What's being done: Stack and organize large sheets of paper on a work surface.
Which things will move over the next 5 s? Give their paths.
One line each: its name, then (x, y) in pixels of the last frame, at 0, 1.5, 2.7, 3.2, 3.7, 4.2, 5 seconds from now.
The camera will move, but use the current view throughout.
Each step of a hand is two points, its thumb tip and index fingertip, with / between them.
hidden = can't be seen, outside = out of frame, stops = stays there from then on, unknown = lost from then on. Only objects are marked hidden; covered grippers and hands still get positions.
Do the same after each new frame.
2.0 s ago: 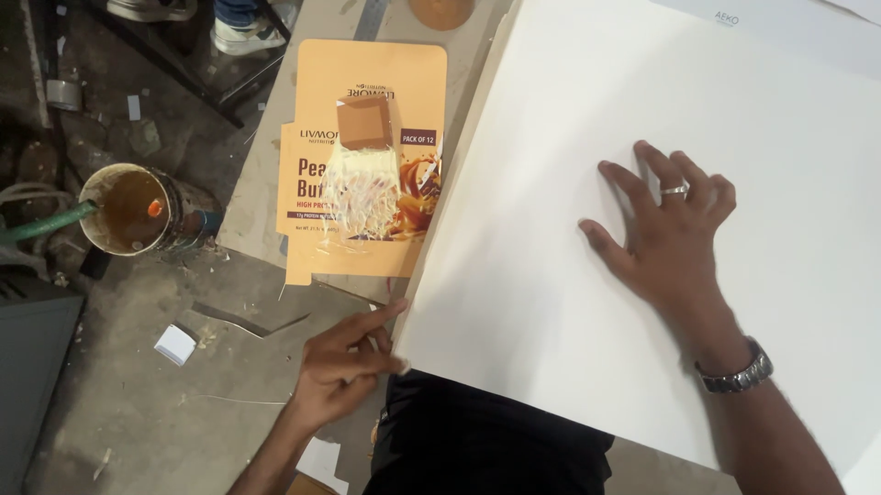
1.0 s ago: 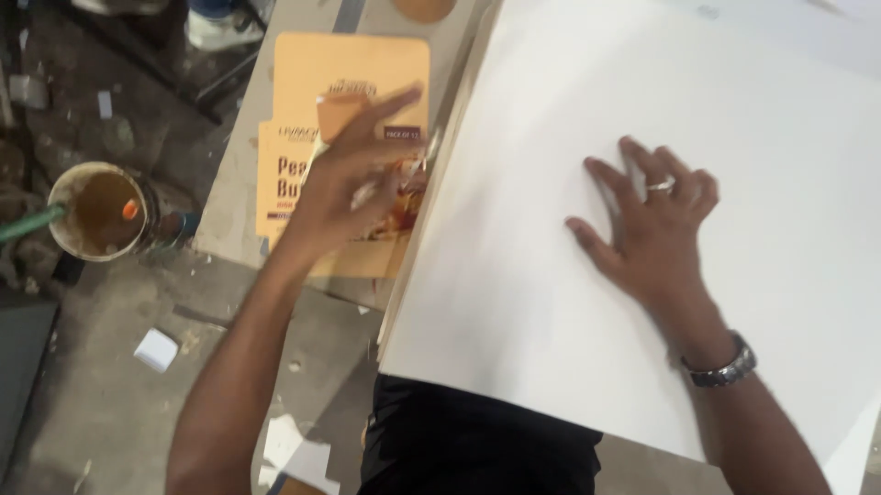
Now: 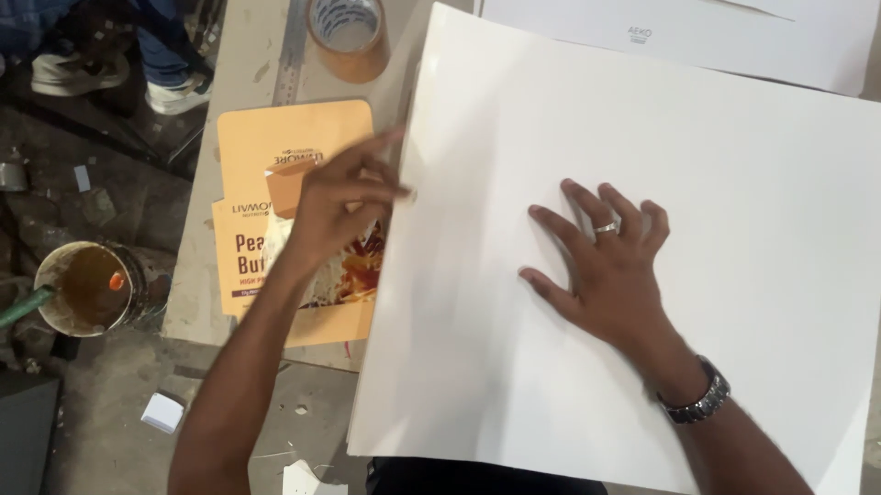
large white paper sheet: (619, 261) (588, 287) (638, 228) outside outside outside outside
left hand: (384, 199)/(406, 193) (400, 455)/(383, 408) (490, 418)/(453, 381) (509, 378)/(465, 299) (517, 371)/(464, 299) (504, 346)/(455, 269) (297, 258)/(282, 227)
right hand: (523, 274)/(537, 217) (461, 468)/(467, 339) (566, 308)/(538, 243) (592, 28)/outside (558, 43)/outside (480, 273)/(472, 242) (484, 278)/(487, 230)

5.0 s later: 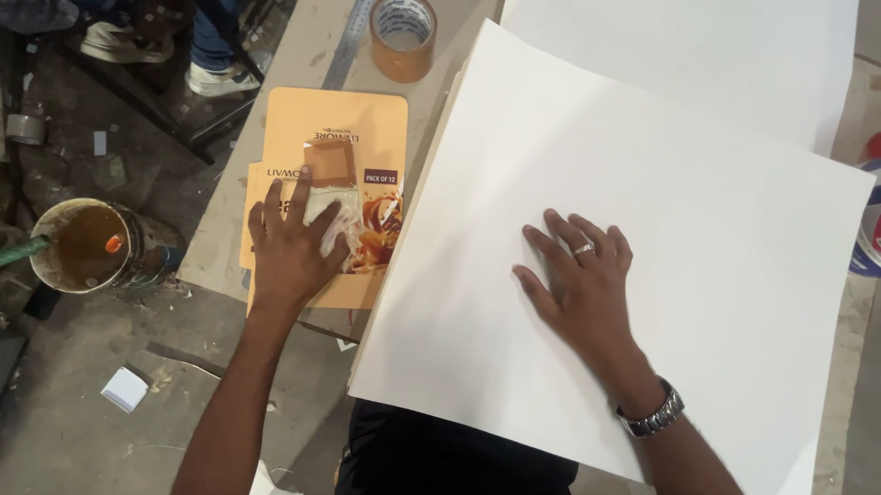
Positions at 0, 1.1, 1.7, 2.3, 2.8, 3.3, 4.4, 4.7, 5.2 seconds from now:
left hand: (340, 238)/(334, 206) (467, 65)/(480, 38) (466, 55)/(476, 46) (464, 59)/(477, 48) (467, 54)/(482, 36) (435, 143)/(453, 134) (364, 358)/(380, 359) (369, 414)/(361, 416) (331, 424)/(366, 413)
right hand: (520, 275)/(530, 231) (520, 281)/(540, 227) (524, 278)/(544, 224) (527, 277)/(547, 223) (527, 278)/(548, 224) (527, 277)/(547, 223) (537, 275)/(556, 226) stops

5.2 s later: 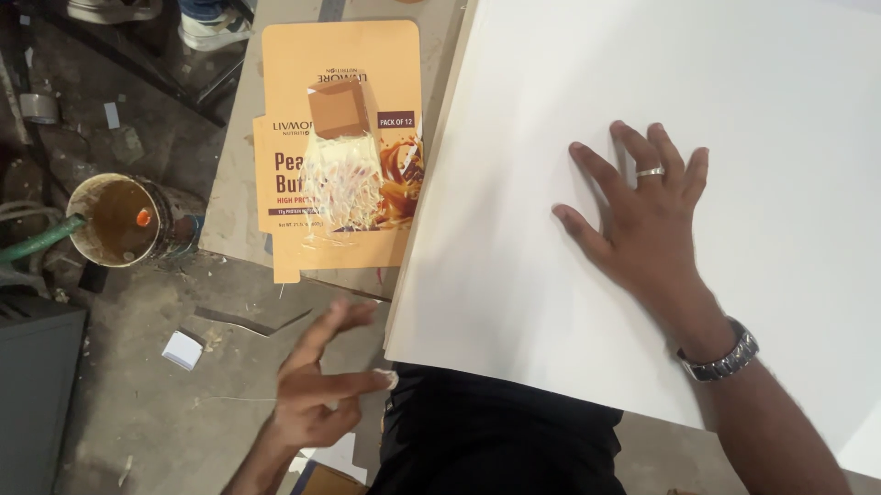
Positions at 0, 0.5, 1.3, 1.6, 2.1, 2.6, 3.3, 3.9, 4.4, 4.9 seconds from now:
large white paper sheet: (654, 206) (654, 206) (654, 206) (654, 206) (654, 206) (654, 206) (665, 242) outside outside outside
left hand: (350, 385)/(383, 374) (439, 3)/outside (441, 16)/(468, 3) (431, 135)/(449, 129) (389, 328)/(400, 335) (407, 386)/(374, 336) (497, 423)/(501, 394) (552, 379)/(551, 344) (541, 351)/(535, 304) (476, 340)/(454, 271)
right hand: (560, 213)/(577, 155) (551, 217)/(569, 156) (550, 216)/(569, 155) (553, 213)/(571, 152) (559, 220)/(578, 164) (490, 407)/(505, 303) (522, 403)/(523, 343) (736, 40)/outside outside (560, 169)/(561, 136)

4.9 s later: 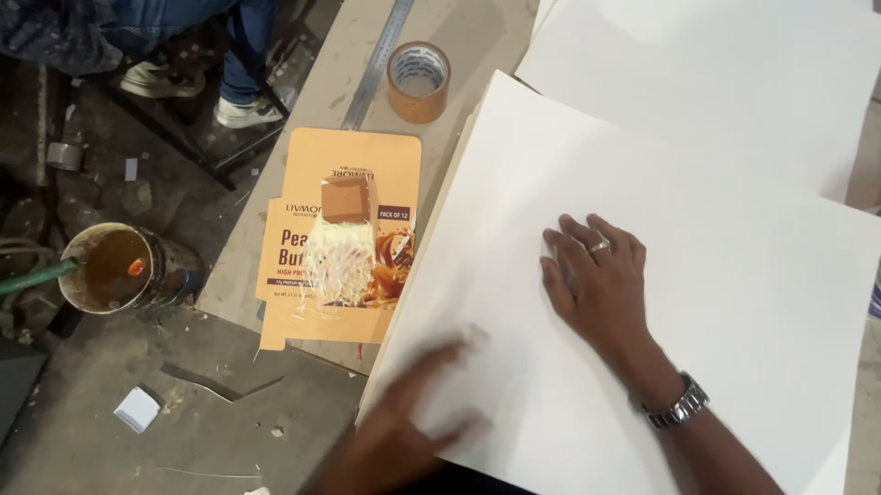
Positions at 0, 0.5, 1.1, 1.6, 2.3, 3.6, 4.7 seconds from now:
left hand: (465, 407)/(452, 339) (358, 270)/(360, 243) (393, 221)/(404, 187) (486, 98)/(498, 78) (483, 89)/(497, 72) (451, 170)/(465, 163) (354, 419)/(364, 420)

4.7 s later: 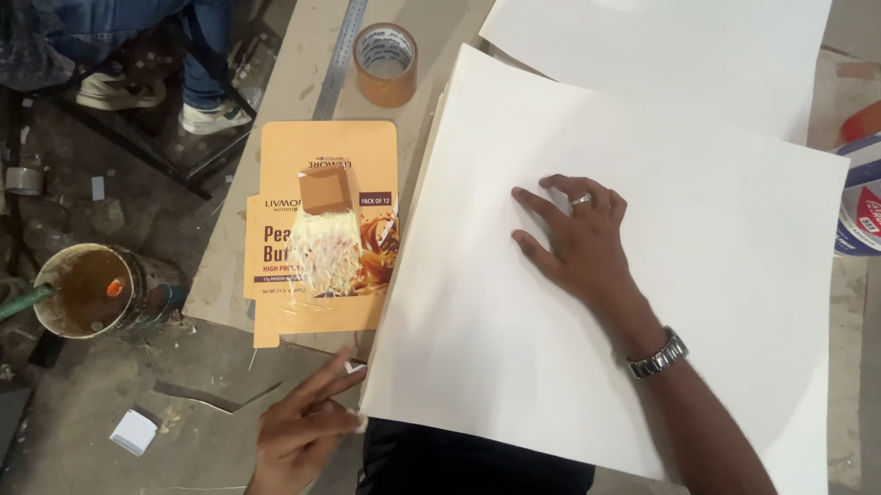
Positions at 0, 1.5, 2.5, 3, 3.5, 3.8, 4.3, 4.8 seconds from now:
left hand: (348, 405)/(358, 404) (438, 68)/(458, 50) (422, 156)/(435, 150) (395, 330)/(399, 325) (356, 406)/(378, 413) (339, 408)/(376, 416) (395, 170)/(445, 134) (414, 83)/(464, 57)

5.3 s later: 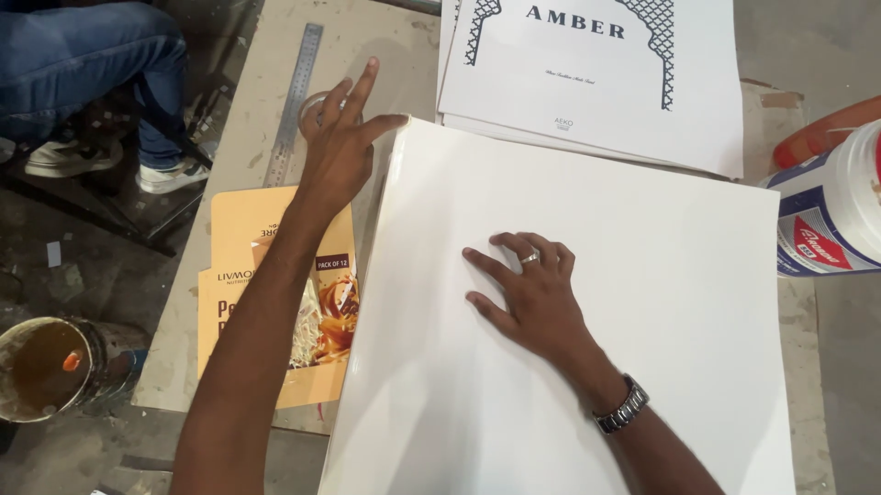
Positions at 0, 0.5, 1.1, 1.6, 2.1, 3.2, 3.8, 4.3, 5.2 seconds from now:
large white paper sheet: (564, 337) (564, 337) (564, 337) (564, 349) (560, 338) (586, 73) (575, 103) stops
left hand: (354, 144)/(398, 126) (357, 308)/(356, 278) outside (458, 488)/(475, 440) outside/(498, 481) (490, 443)/(461, 388) (465, 442)/(421, 372) (309, 327)/(299, 294) (286, 301)/(308, 269)
right hand: (472, 299)/(469, 258) (473, 295)/(470, 255) (475, 298)/(474, 256) (525, 415)/(508, 348) (546, 480)/(533, 426) (570, 151)/(582, 96) (463, 323)/(460, 293) (462, 324)/(453, 285) (449, 313)/(468, 254)

